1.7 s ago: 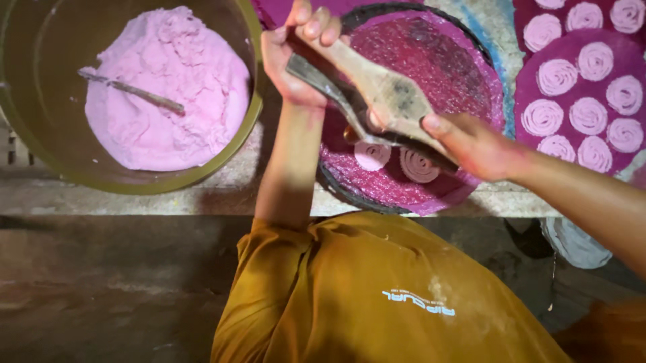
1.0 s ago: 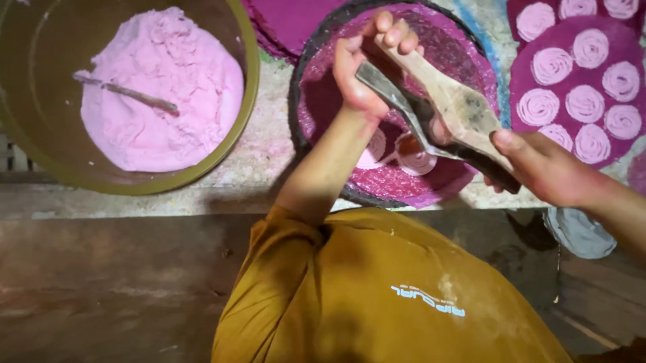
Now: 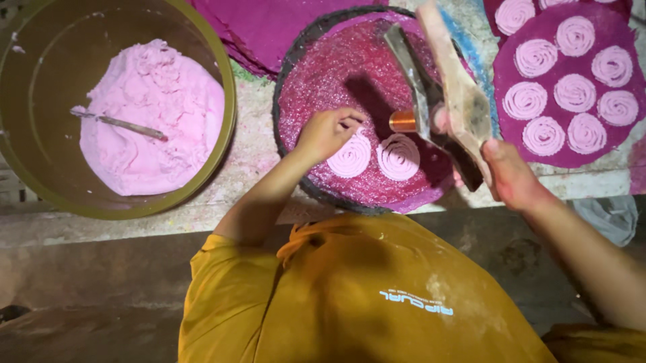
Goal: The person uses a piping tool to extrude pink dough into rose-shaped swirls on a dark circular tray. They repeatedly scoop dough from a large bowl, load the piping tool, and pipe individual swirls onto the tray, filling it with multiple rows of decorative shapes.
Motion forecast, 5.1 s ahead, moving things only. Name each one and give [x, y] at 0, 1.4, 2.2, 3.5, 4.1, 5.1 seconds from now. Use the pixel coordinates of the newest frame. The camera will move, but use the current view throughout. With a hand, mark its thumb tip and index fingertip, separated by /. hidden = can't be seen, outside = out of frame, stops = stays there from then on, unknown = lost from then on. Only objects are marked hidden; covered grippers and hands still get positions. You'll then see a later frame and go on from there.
wooden and metal dough press with copper nozzle: [451, 113] [480, 121] [479, 120] [444, 73] [415, 103] [341, 134]
dark round tray with magenta liner: [378, 111] [378, 111] [378, 111] [381, 112] [374, 111] [364, 116]
left hand: [355, 129]/[364, 118] [333, 136]/[347, 128] [306, 110]/[309, 92] [308, 120]/[301, 107] [279, 102]/[262, 68] [212, 90]/[242, 99]
right hand: [493, 139]/[455, 152] [521, 159]/[466, 152] [520, 159]/[461, 155] [495, 98]/[441, 99] [457, 121]/[424, 148] [383, 137]/[399, 150]

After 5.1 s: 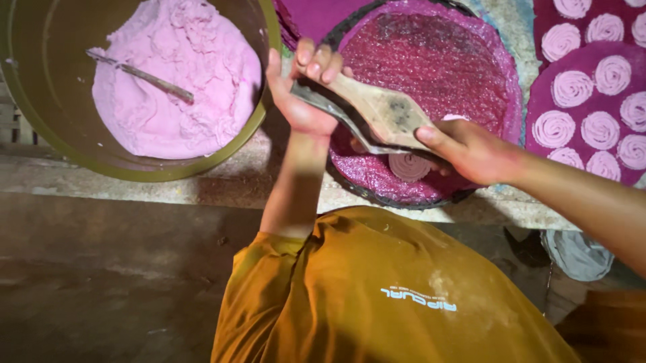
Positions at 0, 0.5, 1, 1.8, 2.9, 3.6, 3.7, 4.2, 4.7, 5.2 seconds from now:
wooden and metal dough press with copper nozzle: [384, 121] [375, 112] [402, 98] [416, 101] [443, 109] [414, 88] [407, 88] [347, 89] [406, 66] [358, 90]
left hand: [272, 52]/[300, 68] [252, 38]/[286, 54] [288, 21]/[318, 36] [309, 24]/[336, 38] [343, 6]/[364, 21] outside/[342, 15] outside/[333, 16] [229, 11]/[255, 28] outside/[293, 17] [224, 21]/[253, 35]
right hand: [423, 131]/[425, 150] [416, 124]/[416, 141] [443, 106]/[449, 131] [455, 107]/[461, 136] [488, 117]/[472, 157] [450, 96]/[451, 118] [444, 95]/[439, 109] [384, 92]/[392, 112] [452, 73]/[468, 104] [398, 94]/[413, 119]

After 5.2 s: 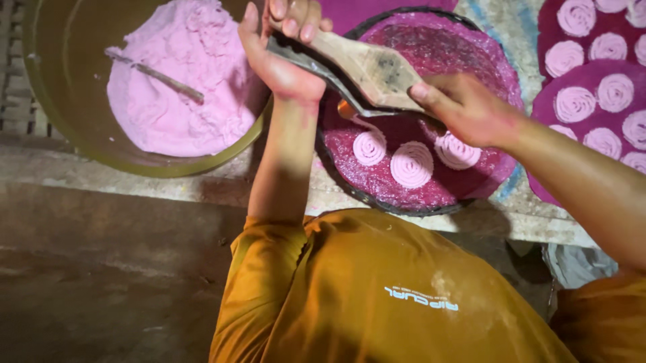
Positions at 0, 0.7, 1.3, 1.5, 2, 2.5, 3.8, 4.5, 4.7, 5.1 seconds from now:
wooden and metal dough press with copper nozzle: [376, 81] [353, 138] [424, 151] [445, 142] [447, 120] [425, 89] [413, 74] [472, 107] [487, 111] [494, 112]
left hand: [249, 3]/[277, 19] [237, 67]/[263, 79] [339, 68]/[358, 82] [366, 52]/[383, 67] [372, 28]/[388, 43] outside/[362, 17] [339, 129]/[334, 112] [349, 159]/[353, 147] [336, 165]/[349, 151] [341, 159]/[355, 143]
right hand: [415, 87]/[428, 115] [394, 145]/[398, 166] [462, 161]/[459, 199] [483, 153]/[482, 194] [483, 132]/[480, 167] [458, 98]/[454, 120] [442, 94]/[425, 117] [506, 137]/[457, 138] [519, 145]/[466, 145] [516, 152]/[471, 142]

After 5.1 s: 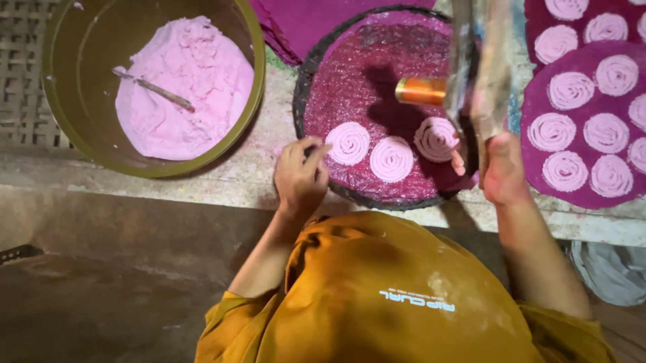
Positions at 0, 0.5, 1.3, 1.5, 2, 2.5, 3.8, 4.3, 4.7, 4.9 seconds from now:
wooden and metal dough press with copper nozzle: [476, 91] [339, 231] [114, 201] [66, 141] [7, 102] [12, 99] [1, 99] [11, 92] [31, 85] [39, 82]
narrow wooden spatula: [154, 90] [154, 90] [154, 90] [149, 86] [134, 77] [144, 119] [108, 92] [89, 99] [121, 82] [112, 118]
left hand: [321, 158]/[331, 140] [344, 272]/[357, 254] [59, 246]/[140, 210] [88, 179]/[101, 155] [39, 108]/[3, 93] [48, 106]/outside [35, 101]/[2, 89] [33, 101]/outside [75, 102]/[30, 78] [66, 98]/[33, 77]
right hand: [502, 133]/[459, 127] [401, 258]/[418, 195] [246, 131]/[248, 108] [107, 46]/[53, 4] [162, 72]/[155, 68] [150, 124]/[133, 129] [179, 112]/[170, 92] [150, 130]/[119, 98] [165, 117]/[150, 92] [135, 134]/[111, 109]

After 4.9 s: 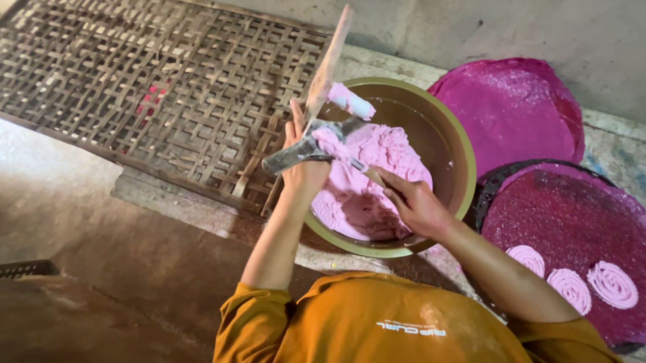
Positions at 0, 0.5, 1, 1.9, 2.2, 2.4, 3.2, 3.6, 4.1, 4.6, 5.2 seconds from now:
wooden and metal dough press with copper nozzle: [319, 131] [337, 162] [328, 149] [414, 230] [505, 238] [575, 269] outside [599, 225] [568, 207] [573, 205] [572, 196]
dark round tray with magenta liner: [565, 250] [565, 250] [565, 250] [565, 250] [565, 250] [553, 210] [585, 208] [599, 194] stops
narrow wooden spatula: [365, 170] [420, 169] [376, 139] stops
left hand: [328, 145]/[319, 127] [349, 167]/[345, 127] [328, 174]/[326, 155] [424, 218]/[441, 223] [495, 232]/[498, 224] [481, 209]/[482, 166] [490, 208]/[463, 177] [544, 153]/[574, 139] [502, 139]/[518, 141] [503, 134]/[517, 135] [502, 123]/[520, 124]
right hand: [383, 187]/[373, 164] [384, 185]/[377, 173] [399, 144]/[405, 96] [434, 259]/[440, 216] [551, 306]/[504, 243] [587, 333]/[576, 283] outside [634, 258]/[579, 268] [607, 239]/[576, 261] [614, 236]/[585, 265] [606, 230]/[596, 267]

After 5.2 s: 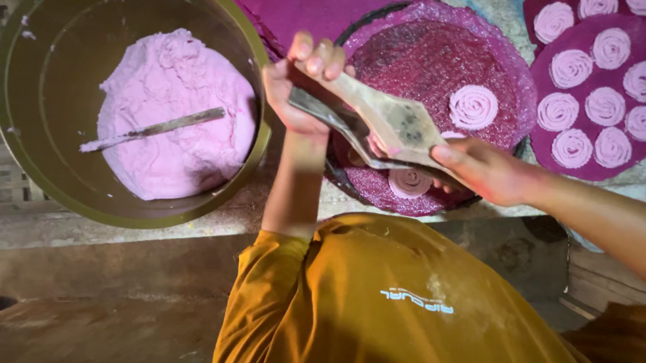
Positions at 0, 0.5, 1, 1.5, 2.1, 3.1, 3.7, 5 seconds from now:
wooden and metal dough press with copper nozzle: [394, 131] [406, 105] [416, 138] [406, 94] [414, 140] [441, 113] [482, 123] [506, 110]
left hand: [281, 63]/[299, 61] [301, 34]/[321, 28] [308, 66]/[328, 62] [296, 10]/[320, 9] [307, 63]/[331, 63] [390, 136]/[386, 121] [371, 126]/[381, 119] [333, 120]/[308, 96]
right hand: [439, 150]/[440, 183] [453, 124]/[447, 153] [470, 149]/[453, 182] [455, 107]/[468, 144] [462, 152]/[460, 194] [481, 141]/[457, 155] [519, 158]/[468, 157] [552, 147]/[488, 142]

